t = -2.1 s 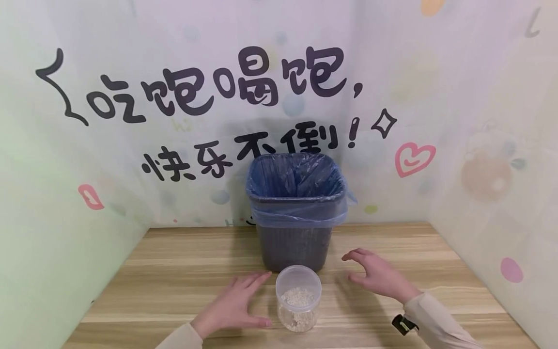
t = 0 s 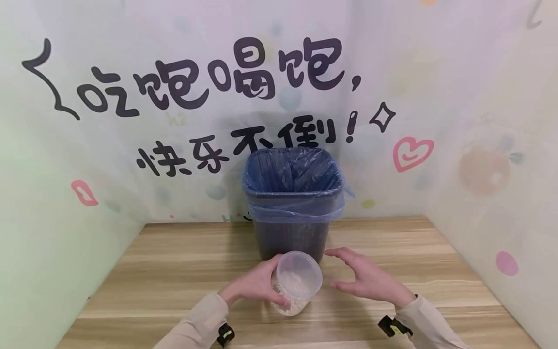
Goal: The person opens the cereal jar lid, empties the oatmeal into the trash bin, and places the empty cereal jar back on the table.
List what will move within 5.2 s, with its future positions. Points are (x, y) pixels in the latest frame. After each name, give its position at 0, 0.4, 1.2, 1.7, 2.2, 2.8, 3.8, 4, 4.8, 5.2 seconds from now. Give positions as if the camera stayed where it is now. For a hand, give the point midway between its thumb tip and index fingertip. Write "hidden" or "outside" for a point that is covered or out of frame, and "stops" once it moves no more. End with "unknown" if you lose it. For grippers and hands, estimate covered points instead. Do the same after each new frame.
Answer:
clear plastic cereal jar: (294, 286) (295, 287) (288, 285) (288, 286) (287, 278) (285, 276) (281, 295) (280, 298) (279, 289) (282, 287)
round translucent jar lid: (299, 273) (302, 277) (307, 279) (307, 281) (309, 274) (306, 273) (295, 284) (295, 289) (300, 282) (303, 281)
right hand: (327, 268) (313, 269) (301, 275) (300, 279) (302, 272) (300, 275) (285, 286) (286, 296) (296, 271) (294, 272)

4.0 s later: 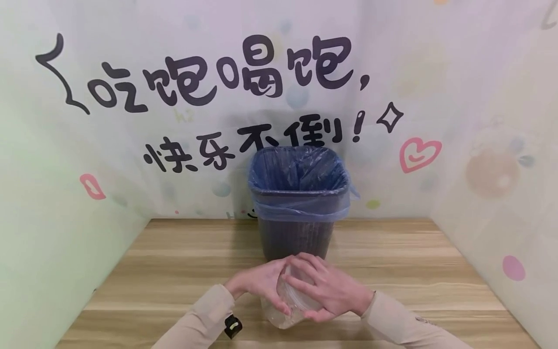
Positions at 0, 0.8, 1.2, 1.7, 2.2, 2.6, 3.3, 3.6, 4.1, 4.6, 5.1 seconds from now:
clear plastic cereal jar: (284, 296) (283, 287) (286, 285) (286, 291) (279, 303) (275, 303) (274, 285) (265, 274) (253, 271) (245, 260) (240, 248)
round translucent jar lid: (300, 287) (304, 280) (307, 279) (307, 287) (305, 300) (308, 303) (327, 286) (337, 279) (353, 275) (358, 273) (363, 272)
left hand: (299, 286) (296, 282) (298, 281) (299, 287) (294, 300) (291, 301) (280, 283) (269, 271) (255, 267) (246, 257) (242, 245)
right hand: (291, 294) (301, 269) (298, 270) (298, 286) (299, 310) (300, 316) (319, 296) (329, 286) (344, 276) (350, 276) (351, 245)

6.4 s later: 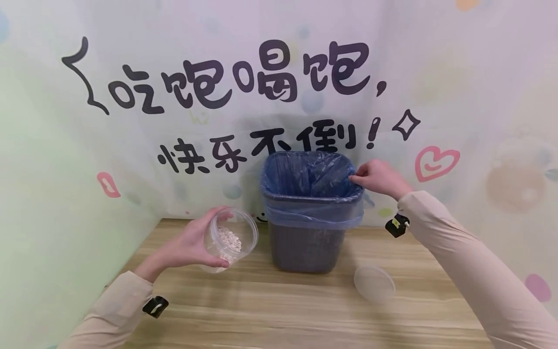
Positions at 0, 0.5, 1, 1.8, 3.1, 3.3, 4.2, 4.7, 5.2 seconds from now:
clear plastic cereal jar: (229, 238) (234, 234) (241, 229) (234, 210) (237, 176) (240, 171) (250, 158) (253, 155) (253, 154)
left hand: (230, 237) (234, 233) (241, 227) (234, 208) (239, 171) (243, 167) (255, 157) (260, 155) (263, 153)

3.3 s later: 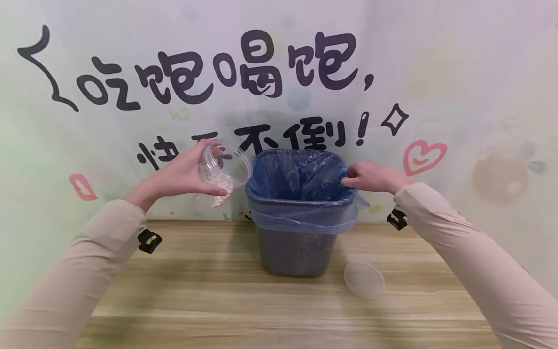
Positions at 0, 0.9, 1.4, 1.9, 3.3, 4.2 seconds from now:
clear plastic cereal jar: (221, 172) (232, 158) (236, 154) (236, 153) (239, 149) (245, 150)
left hand: (224, 167) (238, 156) (243, 155) (246, 152) (250, 151) (258, 152)

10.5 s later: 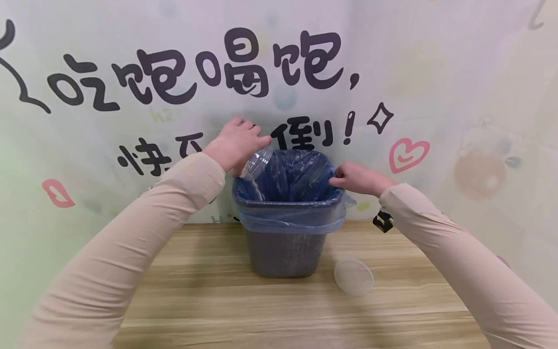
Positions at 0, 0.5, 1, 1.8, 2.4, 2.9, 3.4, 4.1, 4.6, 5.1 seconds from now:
left hand: (250, 159) (251, 158) (252, 158) (254, 157) (255, 158) (257, 159) (259, 158) (262, 153) (264, 155) (266, 158)

